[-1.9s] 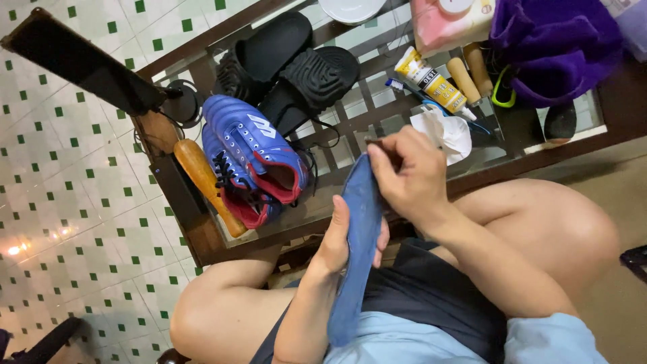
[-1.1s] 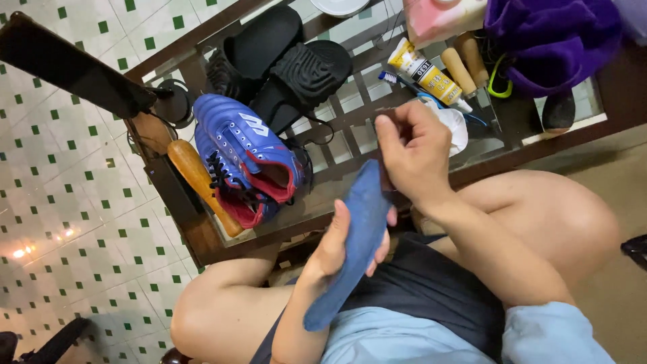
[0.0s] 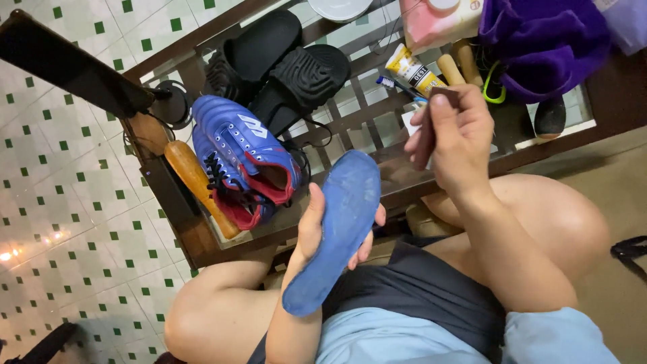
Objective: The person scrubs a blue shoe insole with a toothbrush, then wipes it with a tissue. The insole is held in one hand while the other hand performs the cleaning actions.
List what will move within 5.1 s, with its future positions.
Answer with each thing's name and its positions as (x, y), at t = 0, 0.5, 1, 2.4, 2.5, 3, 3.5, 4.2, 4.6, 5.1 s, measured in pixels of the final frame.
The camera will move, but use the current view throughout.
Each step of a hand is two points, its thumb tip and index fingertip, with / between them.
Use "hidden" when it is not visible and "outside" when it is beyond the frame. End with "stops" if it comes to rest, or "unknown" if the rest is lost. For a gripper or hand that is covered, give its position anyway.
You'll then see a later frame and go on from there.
blue shoe insole: (339, 231) (332, 227) (338, 225) (344, 223) (346, 226) (351, 227) (352, 225) (350, 225) (356, 224) (350, 214)
small brown sandpaper piece: (429, 126) (372, 161) (364, 167) (363, 172) (362, 172) (362, 171) (361, 170) hidden hidden (403, 135)
left hand: (303, 175)/(385, 215) (295, 185)/(367, 180) (294, 180)/(373, 178) (336, 233)/(364, 175) (337, 234)/(366, 180) (342, 232)/(376, 179) (342, 231)/(373, 180) (339, 222)/(374, 193) (347, 233)/(375, 186) (339, 228)/(380, 174)
right hand: (440, 96)/(434, 99) (383, 147)/(372, 148) (377, 152)/(363, 161) (375, 151)/(366, 167) (365, 169)/(355, 183) (367, 167)/(363, 174) (364, 170)/(362, 175) (363, 213)/(355, 187) (363, 173)/(360, 174) (408, 117)/(393, 132)

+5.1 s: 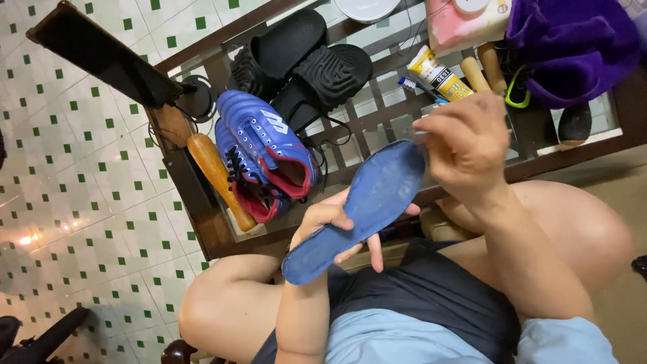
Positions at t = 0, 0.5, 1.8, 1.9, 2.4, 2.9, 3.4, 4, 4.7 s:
small brown sandpaper piece: (420, 135) hidden hidden (387, 150) (373, 174) (359, 197) (408, 128) (423, 118) (365, 184)
left hand: (351, 225)/(393, 174) (353, 226)/(377, 170) (354, 230)/(378, 186) (354, 234)/(381, 183) (356, 235)/(380, 191) (353, 226)/(377, 207) (349, 222)/(385, 178) (346, 217)/(386, 183) (354, 193)/(365, 151)
right hand: (426, 118)/(410, 132) (375, 161)/(375, 173) (382, 168)/(369, 178) (407, 156)/(378, 161) (389, 167)/(370, 180) (385, 173)/(363, 187) (406, 126)/(406, 126) (434, 112)/(417, 113) (380, 159)/(368, 172)

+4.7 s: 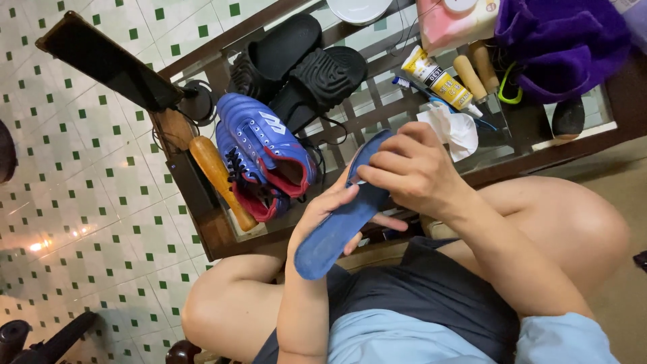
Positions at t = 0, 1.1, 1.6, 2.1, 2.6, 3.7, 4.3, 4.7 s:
blue shoe insole: (351, 205) (343, 194) (341, 190) (342, 190) (347, 190) (359, 176) (361, 174) (367, 177)
small brown sandpaper piece: (361, 182) hidden hidden (377, 155) (378, 151) hidden hidden hidden
left hand: (351, 192)/(362, 150) (329, 191)/(351, 155) (324, 184)/(354, 156) (326, 192)/(357, 157) (328, 194)/(359, 163) (337, 181)/(376, 153) (347, 178)/(379, 143) (347, 182)/(377, 141)
right hand: (375, 157)/(364, 170) (373, 149)/(371, 151) (371, 184)/(356, 179) (370, 176)/(354, 182) (364, 183)/(360, 182) (372, 133)/(371, 138) (372, 164)/(366, 161) (376, 164)/(367, 157)

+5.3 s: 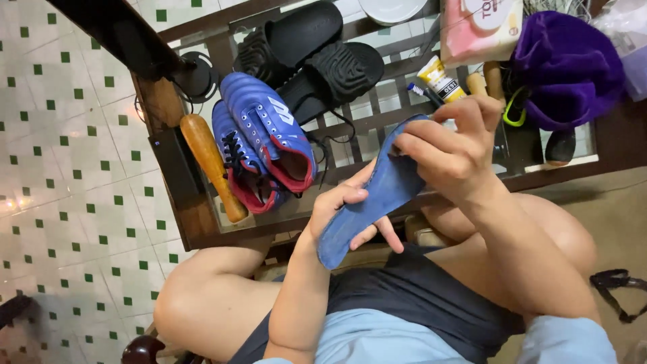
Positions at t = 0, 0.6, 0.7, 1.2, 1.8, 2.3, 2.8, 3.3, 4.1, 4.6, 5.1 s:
blue shoe insole: (378, 192) (374, 202) (370, 203) (369, 206) (372, 204) (373, 206) (366, 203) (370, 204) (368, 200) (361, 198) (362, 198)
small brown sandpaper piece: (396, 151) (403, 152) (405, 152) (403, 163) (406, 161) (402, 160) (398, 159) (395, 157) (442, 113) (426, 144) (409, 149)
left hand: (358, 195)/(397, 158) (359, 207)/(401, 161) (356, 202)/(387, 157) (357, 206)/(387, 159) (356, 204)/(384, 159) (348, 212)/(383, 170) (336, 202)/(386, 161) (347, 212)/(384, 168) (334, 207)/(383, 169) (333, 204)/(382, 166) (340, 202)/(376, 161)
right hand: (392, 144)/(394, 149) (390, 169)/(387, 162) (380, 198)/(377, 185) (379, 195)/(372, 186) (382, 213)/(373, 188) (439, 122)/(420, 132) (400, 140)/(399, 146) (399, 143)/(390, 158) (453, 115)/(442, 111) (440, 169)/(427, 166) (409, 164)/(407, 131)

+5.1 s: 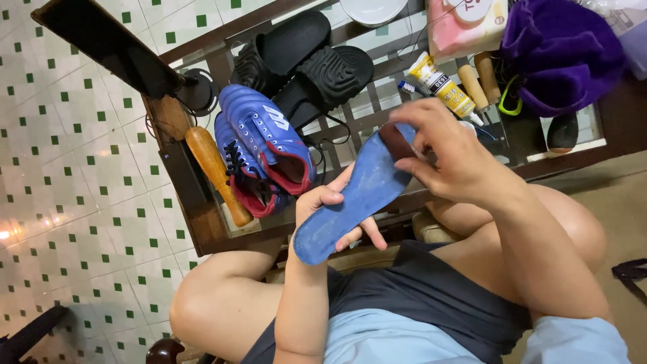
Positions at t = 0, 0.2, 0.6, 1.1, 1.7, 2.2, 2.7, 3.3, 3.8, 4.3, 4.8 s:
blue shoe insole: (359, 194) (361, 193) (362, 194) (359, 195) (368, 198) (363, 200) (368, 202) (364, 204) (370, 202) (369, 197) (364, 199)
small brown sandpaper piece: (397, 143) (398, 140) (374, 170) (361, 181) (409, 123) (408, 154) hidden hidden hidden hidden hidden
left hand: (336, 200)/(371, 156) (337, 202)/(373, 157) (344, 199)/(374, 155) (338, 200)/(367, 155) (346, 206)/(379, 160) (345, 207)/(383, 160) (350, 212)/(380, 164) (346, 220)/(390, 169) (347, 213)/(384, 162) stops
right hand: (399, 158)/(394, 124) (411, 161)/(404, 90) (393, 172)/(374, 160) (370, 178)/(364, 181) (389, 165)/(369, 169) (371, 212)/(361, 187) (379, 202)/(367, 179) (376, 205)/(365, 189) (385, 172)/(371, 168) (378, 194)/(368, 172) (384, 229)/(361, 197)

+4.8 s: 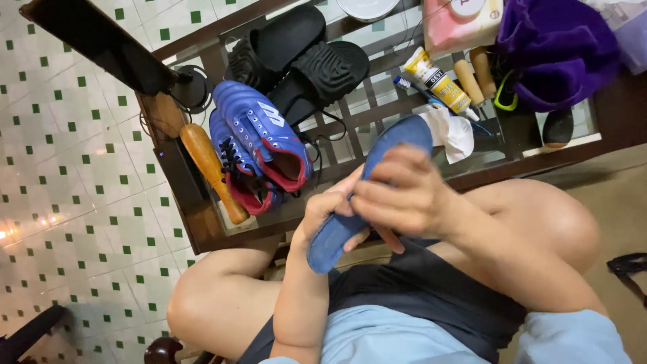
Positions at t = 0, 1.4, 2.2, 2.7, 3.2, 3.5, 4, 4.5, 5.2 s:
blue shoe insole: (362, 197) (363, 196) (353, 187) (351, 183) (347, 180) (350, 180) (363, 186) (364, 196) (372, 198)
left hand: (348, 211)/(379, 160) (345, 211)/(383, 165) (331, 209)/(364, 164) (321, 200)/(362, 161) (329, 200)/(361, 157) (330, 198)/(362, 158) (341, 203)/(376, 160) (345, 207)/(389, 165) (350, 212)/(387, 158)
right hand: (381, 227)/(357, 195) (375, 162)/(373, 158) (381, 182)/(374, 178) (380, 236)/(376, 195) (372, 175)/(380, 156) (377, 167)/(384, 158) (383, 170)/(375, 175) (370, 193)/(363, 188) (379, 180)/(374, 165)

